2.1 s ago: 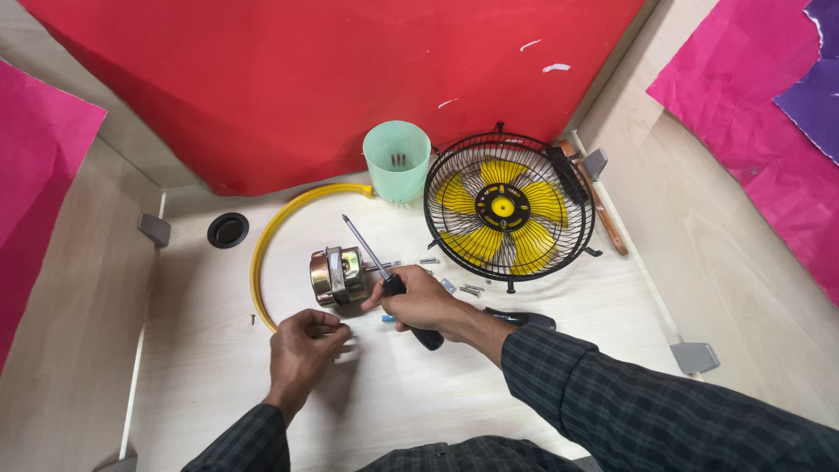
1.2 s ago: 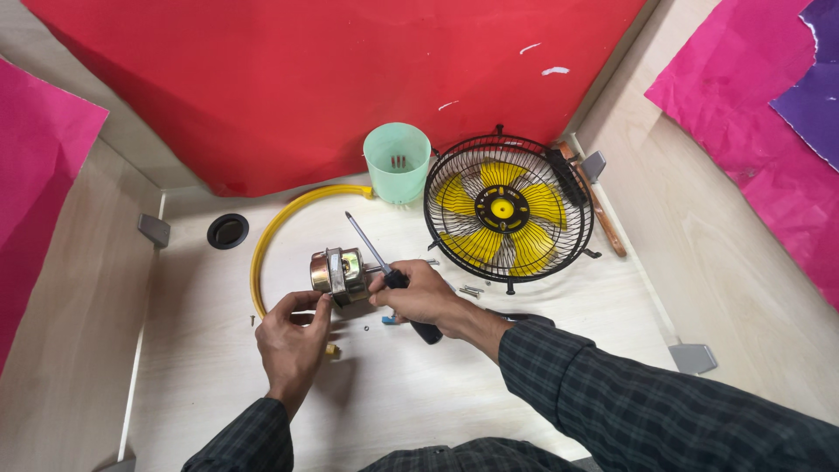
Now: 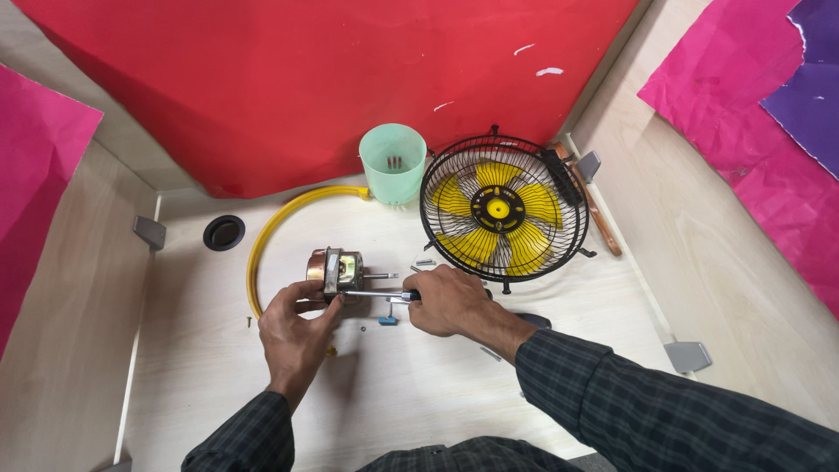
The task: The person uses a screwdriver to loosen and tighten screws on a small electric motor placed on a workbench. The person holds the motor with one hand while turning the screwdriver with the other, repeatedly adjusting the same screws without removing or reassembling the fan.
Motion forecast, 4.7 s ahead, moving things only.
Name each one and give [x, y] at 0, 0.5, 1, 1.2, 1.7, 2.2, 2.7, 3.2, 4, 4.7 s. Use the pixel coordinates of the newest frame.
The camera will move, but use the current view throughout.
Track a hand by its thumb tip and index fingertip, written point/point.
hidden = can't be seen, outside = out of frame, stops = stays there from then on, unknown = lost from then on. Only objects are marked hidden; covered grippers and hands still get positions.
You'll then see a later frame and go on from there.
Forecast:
left hand: [338, 303]/[321, 289] [339, 303]/[321, 287] [336, 304]/[318, 287] [336, 305]/[320, 289] [339, 306]/[322, 291] [338, 307]/[323, 292] [330, 304]/[321, 287] [319, 295]/[314, 289] [320, 296]/[317, 292] [326, 294]/[319, 291]
right hand: [423, 309]/[410, 299] [422, 308]/[409, 295] [435, 304]/[403, 280] [430, 305]/[423, 288] [432, 310]/[414, 292] [424, 306]/[420, 295] [436, 302]/[422, 283] [431, 303]/[424, 290] [438, 307]/[421, 288] [428, 314]/[421, 297]

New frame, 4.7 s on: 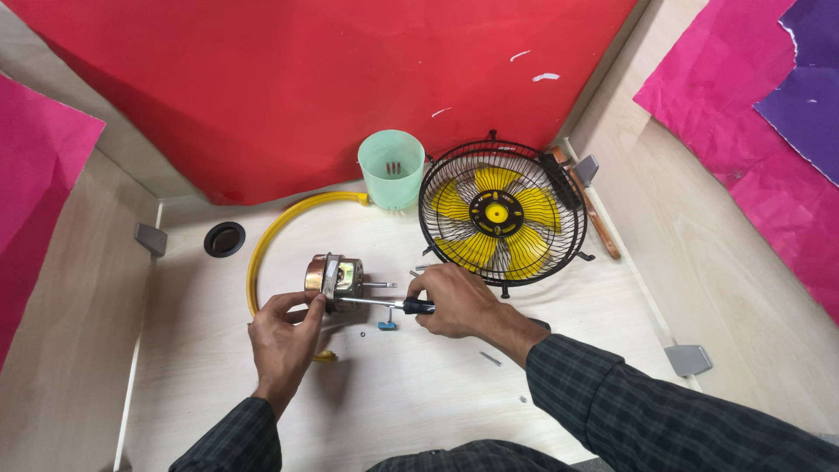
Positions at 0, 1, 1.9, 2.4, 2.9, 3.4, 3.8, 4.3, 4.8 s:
black-handled Phillips screwdriver: [410, 305] [419, 296] [375, 295] [370, 292] [367, 300] stops
right hand: [425, 319]/[418, 302] [440, 315]/[430, 298] [379, 320]/[368, 316] [371, 317]/[360, 314] [374, 327]/[356, 323] stops

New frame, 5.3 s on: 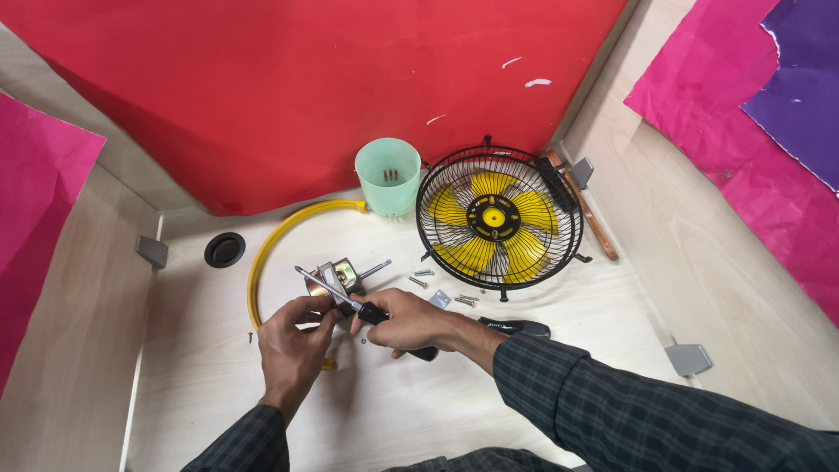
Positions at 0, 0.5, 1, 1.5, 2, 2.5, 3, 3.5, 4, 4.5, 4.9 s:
black-handled Phillips screwdriver: [368, 312] [371, 303] [414, 300] [416, 304] [410, 304] [413, 302] [412, 301] [413, 301] [409, 299] [404, 292] [375, 289]
right hand: [377, 339]/[359, 335] [376, 326]/[362, 322] [416, 320]/[416, 300] [421, 322]/[418, 304] [418, 322]/[409, 306] [421, 320]/[415, 306] [422, 319]/[414, 304] [420, 317]/[412, 303] [419, 314]/[410, 301] [398, 307]/[397, 309] [373, 311]/[353, 301]

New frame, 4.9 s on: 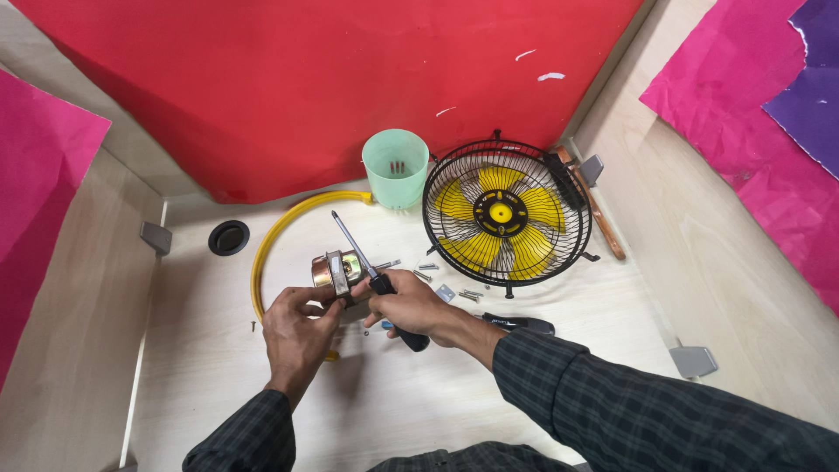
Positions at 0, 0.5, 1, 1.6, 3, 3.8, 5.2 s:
black-handled Phillips screwdriver: [380, 283] [385, 283] [381, 282] [382, 284] [379, 287] [394, 278] [412, 294]
right hand: [377, 305]/[358, 295] [380, 307]/[360, 296] [379, 309]/[356, 296] [380, 308]/[357, 299] [380, 316]/[355, 301] [380, 290]/[379, 296] [423, 308]/[422, 302]

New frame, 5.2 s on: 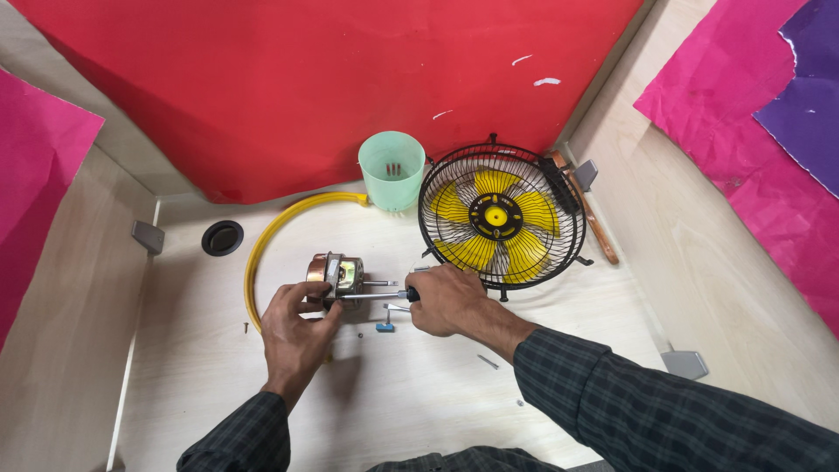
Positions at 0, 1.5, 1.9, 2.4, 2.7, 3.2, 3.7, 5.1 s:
black-handled Phillips screwdriver: [409, 294] [407, 296] [408, 292] [409, 299] [410, 288] [383, 292] [385, 305] [401, 309]
right hand: [420, 308]/[419, 302] [427, 311]/[427, 307] [419, 310]/[418, 292] [420, 313]/[423, 292] [395, 301]/[417, 304] [374, 310]/[364, 290] [369, 329]/[390, 328] [401, 324]/[400, 313]

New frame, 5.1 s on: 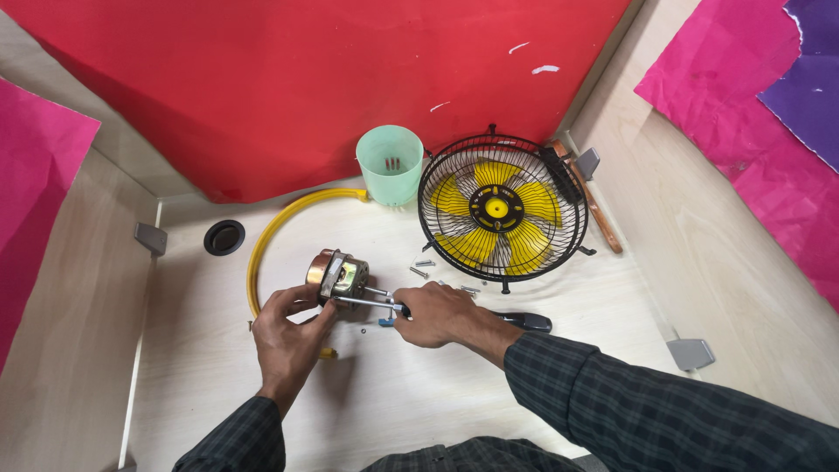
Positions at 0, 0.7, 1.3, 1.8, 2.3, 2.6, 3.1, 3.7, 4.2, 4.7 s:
black-handled Phillips screwdriver: [401, 308] [405, 311] [381, 291] [380, 283] [388, 276] [399, 299] [398, 316] [392, 281] [385, 281] [394, 297]
long motor screw: hidden hidden hidden hidden [357, 299] [356, 330] [370, 328] [361, 336] stops
left hand: [334, 306]/[320, 292] [335, 306]/[319, 293] [344, 306]/[326, 299] [346, 303]/[325, 305] [348, 307]/[331, 303] [336, 313]/[330, 317] [363, 340]/[355, 327] [338, 276]/[303, 265] [341, 288]/[306, 261] [337, 319]/[314, 295]
right hand: [402, 323]/[401, 312] [402, 331]/[417, 315] [363, 307]/[360, 305] [357, 292]/[363, 304] [361, 287]/[366, 298] [375, 320]/[381, 322] [380, 336]/[382, 330] [379, 295]/[374, 270] [371, 297]/[360, 278] [381, 310]/[368, 297]

